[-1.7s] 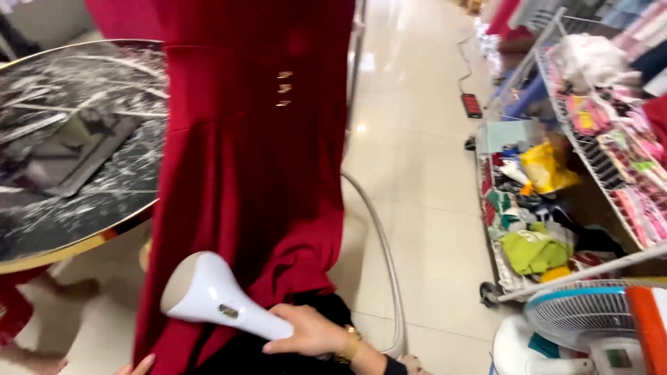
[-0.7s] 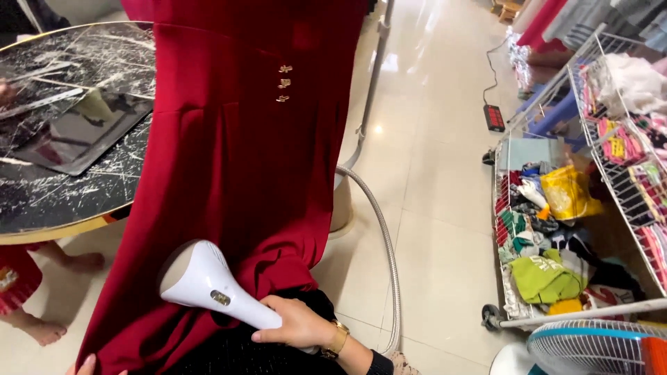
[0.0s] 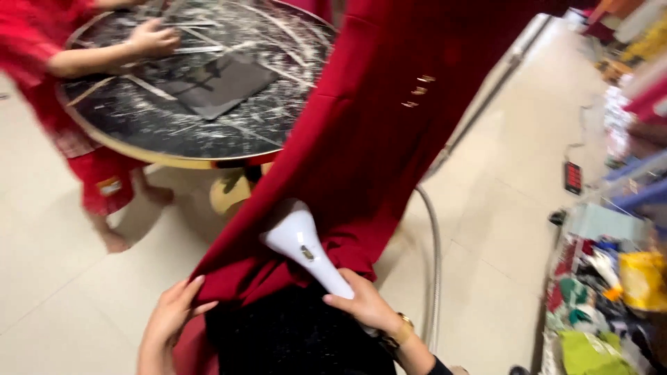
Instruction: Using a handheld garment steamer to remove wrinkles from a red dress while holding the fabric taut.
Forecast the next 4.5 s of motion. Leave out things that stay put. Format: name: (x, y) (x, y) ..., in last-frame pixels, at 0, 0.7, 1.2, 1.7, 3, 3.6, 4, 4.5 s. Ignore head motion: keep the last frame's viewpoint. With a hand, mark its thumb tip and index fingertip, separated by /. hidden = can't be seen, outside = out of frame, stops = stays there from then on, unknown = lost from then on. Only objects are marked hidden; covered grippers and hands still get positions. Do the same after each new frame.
white handheld garment steamer: (304, 248) (303, 251) (301, 255) (319, 242) (268, 267) (276, 257) (297, 223) (356, 161)
red dress: (360, 141) (366, 136) (360, 140) (359, 134) (369, 139) (368, 138) (369, 135) (386, 128)
left hand: (202, 279)/(211, 277) (204, 279)/(215, 279) (209, 282)/(221, 282) (210, 285)/(222, 290) (218, 292)/(223, 299) (220, 292)/(229, 296) (221, 293)/(228, 298) (220, 284)/(223, 280)
right hand: (325, 298)/(329, 280) (323, 299)/(324, 281) (323, 302)/(324, 287) (340, 295)/(339, 280) (300, 317)/(301, 292) (303, 310)/(304, 287) (315, 279)/(318, 257) (355, 217)/(361, 208)

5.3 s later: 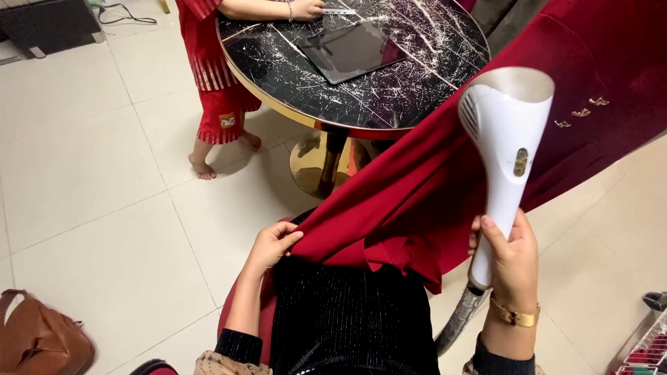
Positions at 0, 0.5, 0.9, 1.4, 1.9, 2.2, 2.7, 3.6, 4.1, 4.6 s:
white handheld garment steamer: (510, 159) (472, 161) (379, 219) (370, 230) (372, 227) (370, 226) (370, 224) (369, 231) (394, 205) (525, 126)
red dress: (469, 154) (515, 137) (493, 134) (481, 141) (478, 137) (479, 138) (490, 134) (499, 132) (498, 132) (470, 144)
left hand: (302, 235)/(302, 230) (304, 239)/(303, 241) (302, 236)/(302, 236) (297, 226)/(296, 224) (293, 221)/(295, 222) (296, 221)/(297, 222) (303, 222)/(303, 222) (302, 220)/(308, 230) (299, 223)/(304, 228) (299, 230)/(303, 233)
right hand: (484, 217)/(491, 212) (455, 220)/(463, 217) (389, 278)/(395, 258) (387, 289)/(389, 268) (388, 286)/(390, 265) (386, 283)/(389, 265) (385, 279)/(388, 260) (383, 285)/(384, 269) (401, 262)/(406, 241) (499, 183)/(507, 174)

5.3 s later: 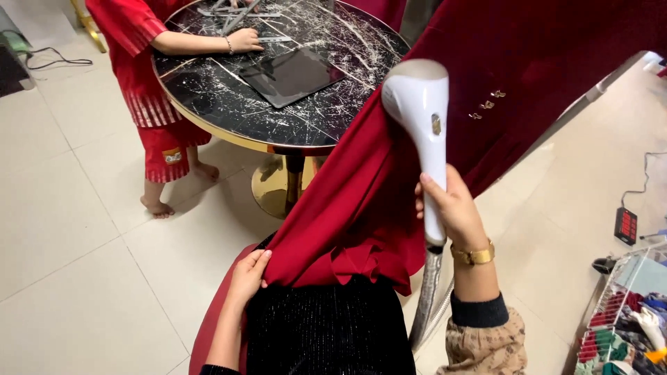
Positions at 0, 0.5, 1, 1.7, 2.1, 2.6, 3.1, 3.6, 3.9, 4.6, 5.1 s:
white handheld garment steamer: (429, 128) (380, 176) (342, 207) (304, 245) (307, 244) (324, 230) (377, 202) (454, 152) (478, 141) (343, 239) (338, 244)
red dress: (401, 146) (426, 136) (427, 141) (429, 140) (429, 139) (430, 138) (430, 138) (413, 147) (414, 141) (418, 144) (423, 146)
left hand: (267, 254)/(272, 256) (267, 253)/(272, 254) (265, 249)/(269, 262) (261, 248)/(263, 261) (262, 246)/(264, 261) (263, 247)/(267, 261) (261, 247)/(268, 260) (229, 248)/(235, 250) (214, 251)/(224, 254) (237, 246)/(245, 253) (241, 248)/(248, 256)
right hand: (423, 174)/(424, 172) (382, 221)/(383, 212) (354, 255)/(356, 243) (331, 292)/(329, 273) (333, 290)/(330, 273) (341, 278)/(341, 262) (378, 248)/(380, 241) (443, 204)/(445, 200) (460, 191)/(462, 185) (359, 287)/(358, 274) (355, 293)/(355, 277)

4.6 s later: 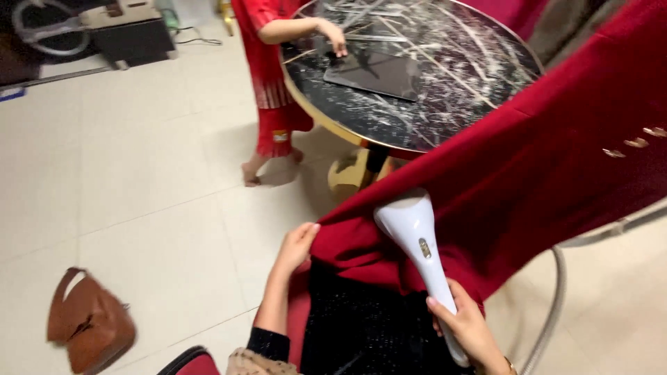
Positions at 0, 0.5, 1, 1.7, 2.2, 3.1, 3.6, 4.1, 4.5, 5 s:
white handheld garment steamer: (421, 247) (414, 250) (411, 251) (412, 252) (410, 251) (403, 246) (403, 246) (402, 247) (406, 246) (422, 237)
red dress: (532, 167) (539, 170) (537, 168) (536, 170) (538, 167) (507, 167) (506, 169) (507, 168) (496, 162) (510, 164)
left hand: (317, 226)/(322, 234) (320, 229)/(324, 238) (320, 229)/(324, 238) (322, 230)/(325, 239) (321, 230)/(325, 240) (310, 228)/(313, 235) (308, 227)/(310, 235) (327, 255)/(318, 221) (320, 229)/(317, 223) (308, 226)/(310, 235)
right hand: (428, 300)/(429, 286) (422, 304)/(425, 288) (420, 306)/(423, 288) (420, 306)/(422, 288) (418, 305)/(420, 287) (410, 301)/(414, 281) (410, 303)/(412, 283) (409, 305)/(410, 283) (411, 304)/(411, 284) (425, 295)/(431, 273)

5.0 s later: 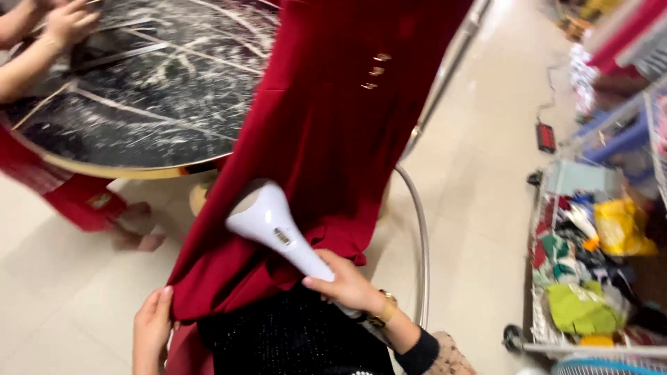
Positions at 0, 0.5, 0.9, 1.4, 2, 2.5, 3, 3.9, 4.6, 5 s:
white handheld garment steamer: (277, 231) (339, 124) (268, 183) (232, 263) (234, 269) (239, 271) (240, 269) (308, 129) (221, 277) (223, 278)
red dress: (323, 123) (319, 141) (327, 125) (322, 123) (319, 126) (316, 128) (317, 126) (315, 141) (321, 122) (326, 124)
left hand: (169, 288)/(180, 294) (171, 294)/(182, 293) (175, 294)/(185, 293) (166, 291)/(178, 304) (169, 292)/(177, 293) (177, 293)/(179, 294) stops
right hand: (305, 281)/(305, 256) (345, 186)/(347, 170) (291, 235)/(292, 214) (270, 306)/(267, 282) (274, 311)/(270, 289) (276, 311)/(271, 291) (278, 310)/(273, 289) (317, 186)/(325, 183) (265, 315)/(261, 288) (265, 316)/(262, 290)

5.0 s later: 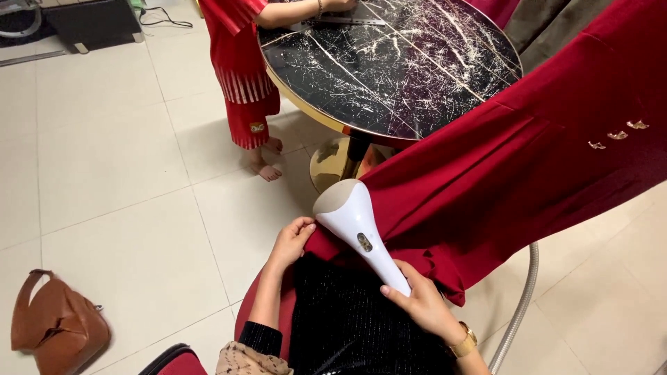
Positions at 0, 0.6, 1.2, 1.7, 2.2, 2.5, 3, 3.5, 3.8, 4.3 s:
white handheld garment steamer: (361, 235) (361, 236) (360, 236) (361, 236) (362, 236) (362, 237) (364, 238) (369, 234) (416, 216) (543, 175)
red dress: (524, 154) (523, 154) (521, 154) (520, 153) (522, 153) (521, 154) (518, 154) (522, 152) (514, 152) (500, 164)
left hand: (312, 226)/(317, 228) (313, 226)/(317, 229) (314, 226)/(317, 229) (314, 226)/(318, 228) (315, 226)/(318, 228) (315, 225)/(319, 229) (314, 225)/(318, 228) (312, 225)/(316, 226) (299, 223)/(305, 222) (297, 223)/(304, 225)
right hand: (383, 289)/(384, 265) (383, 287)/(383, 265) (383, 287)/(384, 264) (383, 287)/(383, 265) (384, 288)/(384, 264) (385, 287)/(385, 264) (387, 287)/(387, 261) (391, 286)/(391, 262) (425, 269)/(427, 251) (518, 222)/(520, 223)

